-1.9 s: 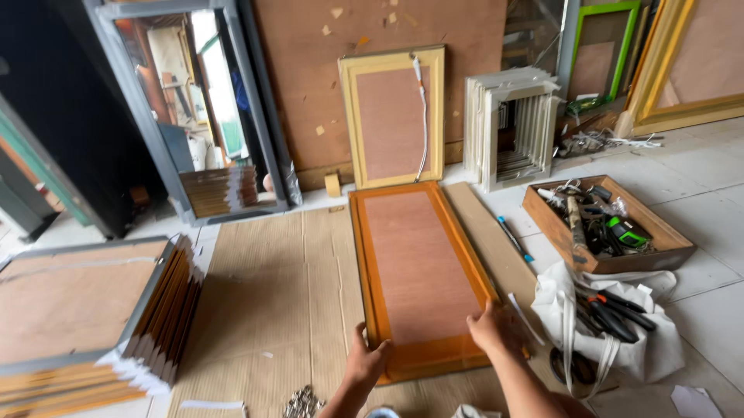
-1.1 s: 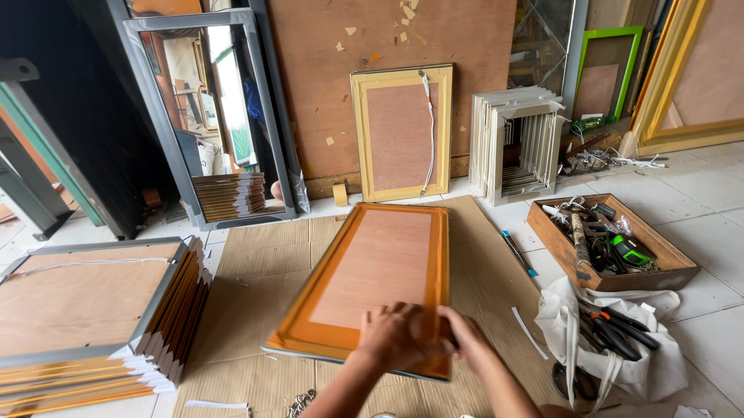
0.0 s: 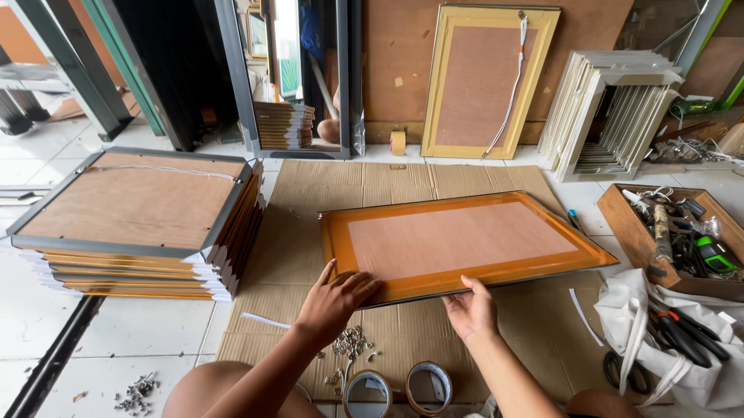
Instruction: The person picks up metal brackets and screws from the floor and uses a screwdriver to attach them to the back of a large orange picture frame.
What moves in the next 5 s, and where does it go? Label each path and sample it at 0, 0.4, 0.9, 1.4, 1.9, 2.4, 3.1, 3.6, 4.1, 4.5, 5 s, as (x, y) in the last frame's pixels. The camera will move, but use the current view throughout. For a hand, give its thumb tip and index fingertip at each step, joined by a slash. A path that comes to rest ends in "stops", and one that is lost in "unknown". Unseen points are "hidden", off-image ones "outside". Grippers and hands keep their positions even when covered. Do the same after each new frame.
small metal hanger bracket: hidden hidden hidden hidden (367, 330) (368, 326) (364, 325) (366, 332) (359, 326) (349, 330) (352, 320)
left hand: (344, 303)/(381, 279) (292, 312)/(301, 270) (334, 339)/(347, 337) (336, 345)/(340, 338) (361, 335)/(366, 333) (364, 331)/(367, 330) (364, 333)/(363, 332) (364, 338)/(363, 338) (352, 326)/(355, 324) (343, 330)/(346, 330) (350, 327)/(351, 326)
right hand: (462, 278)/(463, 278) (445, 282)/(447, 291) (376, 323)/(383, 332) (364, 324)/(371, 340) (374, 330)/(369, 334) (372, 326)/(363, 330) (369, 327)/(361, 328) (368, 335)/(365, 332) (363, 327)/(356, 331) (367, 344)/(361, 339) (366, 325)/(356, 320)

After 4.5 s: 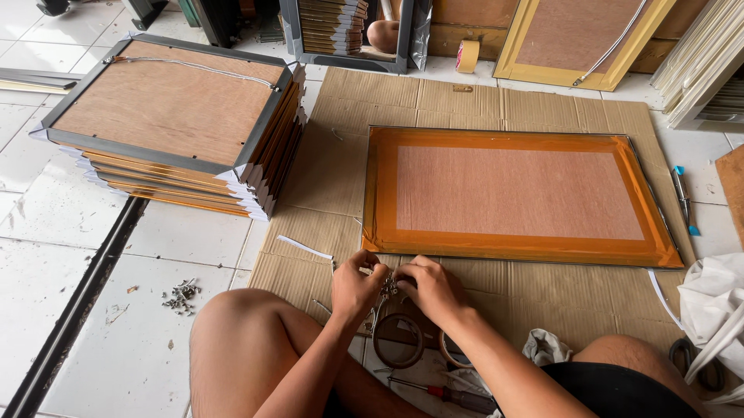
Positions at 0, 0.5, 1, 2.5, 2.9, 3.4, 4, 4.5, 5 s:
small metal hanger bracket: (385, 269) (390, 260) (399, 263) (402, 265) (406, 264) (397, 267) (389, 270) (386, 264) (400, 262)
left hand: (379, 269)/(382, 268) (387, 267)/(388, 266) (392, 272)/(393, 277) (399, 273)/(395, 278) (401, 273)/(402, 281) (394, 274)/(394, 280) (389, 277)/(387, 277) (386, 269)/(389, 264) (384, 269)/(396, 271)
right hand: (402, 284)/(396, 278) (404, 267)/(393, 259) (400, 269)/(393, 264) (402, 275)/(396, 265) (406, 265)/(401, 263) (399, 270)/(401, 264) (422, 278)/(418, 277) (402, 287)/(405, 290) (409, 264)/(407, 263)

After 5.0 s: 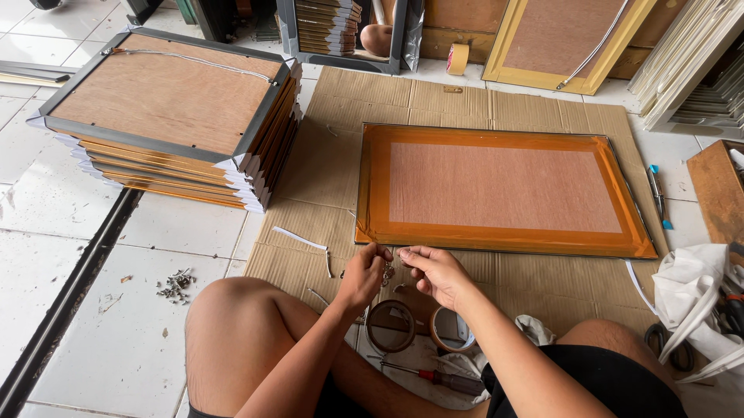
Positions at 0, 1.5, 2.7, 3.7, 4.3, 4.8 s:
small metal hanger bracket: (393, 252) (398, 255) (401, 262) (407, 266) stops
left hand: (378, 259)/(389, 261) (397, 263)/(392, 262) (398, 271)/(396, 267) (400, 272)/(398, 275) (398, 271)/(396, 271) (402, 273)/(403, 271)
right hand: (402, 253)/(400, 253) (398, 259)/(393, 258) (402, 263)/(398, 268) (405, 267)/(402, 279) stops

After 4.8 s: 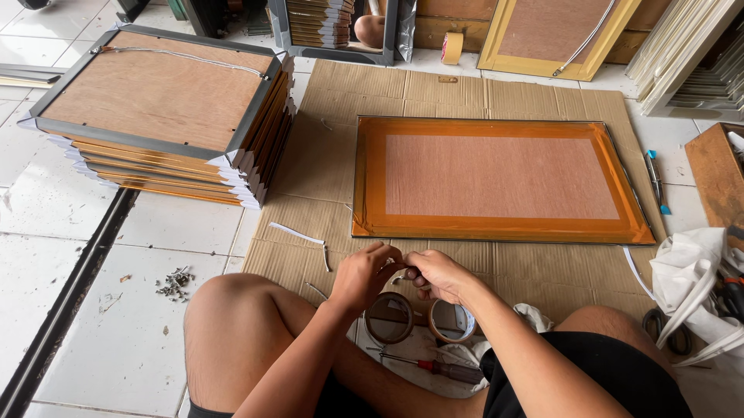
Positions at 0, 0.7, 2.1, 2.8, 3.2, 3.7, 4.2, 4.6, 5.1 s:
small metal hanger bracket: (403, 260) (394, 254) (382, 244) (392, 255) (386, 252) (389, 261) (389, 260) (393, 257) (393, 254)
left hand: (399, 266)/(400, 263) (391, 254)/(392, 257) (380, 250)/(386, 232) (398, 268)/(401, 253) (391, 272)/(382, 247) (389, 273)/(379, 256) (388, 274)/(380, 252) (388, 268)/(383, 250) (393, 267)/(384, 250)
right hand: (402, 262)/(398, 269) (399, 259)/(393, 257) (400, 258)/(398, 251) (401, 260)/(396, 248) (397, 264)/(388, 250) (397, 268)/(397, 258) (396, 267)/(395, 257) (393, 265)/(396, 248) (393, 259)/(396, 247)

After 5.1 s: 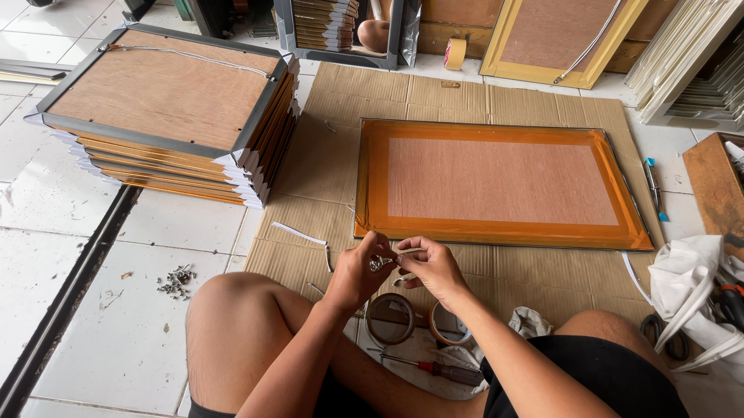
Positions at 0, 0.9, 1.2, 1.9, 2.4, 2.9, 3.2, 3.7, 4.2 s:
right hand: (394, 261)/(397, 249) (424, 246)/(421, 239) (413, 265)/(411, 261) (403, 259)/(400, 261) (401, 260)/(398, 262) (429, 253)/(426, 249) (427, 263)/(427, 265) (423, 265)/(425, 271) (403, 262)/(400, 254)

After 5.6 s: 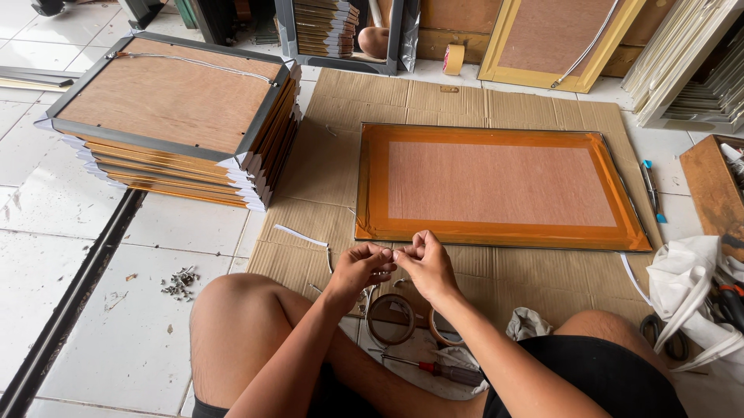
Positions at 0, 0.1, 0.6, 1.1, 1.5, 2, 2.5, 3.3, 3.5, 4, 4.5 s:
small metal hanger bracket: (392, 253) (389, 255) (385, 255) (257, 245) hidden hidden hidden (335, 273) (390, 289) (404, 281) (397, 279)
small screw: hidden hidden hidden hidden hidden hidden hidden (186, 272) (311, 238) (389, 273) (391, 273)
left hand: (391, 251)/(390, 256) (388, 252)/(386, 257) (380, 251)/(379, 253) (173, 265)/(182, 264) (157, 311)/(164, 311) (155, 313)/(155, 313) (164, 306)/(166, 310) (187, 272)/(179, 267) (315, 241)/(307, 244) (391, 282)/(392, 274) (392, 278)/(390, 273)
right hand: (396, 255)/(414, 248) (394, 257)/(412, 251) (389, 255)/(405, 251) (255, 241)/(254, 239) (180, 276)/(169, 286) (191, 285)/(182, 294) (193, 295)/(193, 299) (337, 265)/(339, 263) (396, 289)/(390, 289) (409, 281)/(406, 272) (404, 283)/(400, 274)

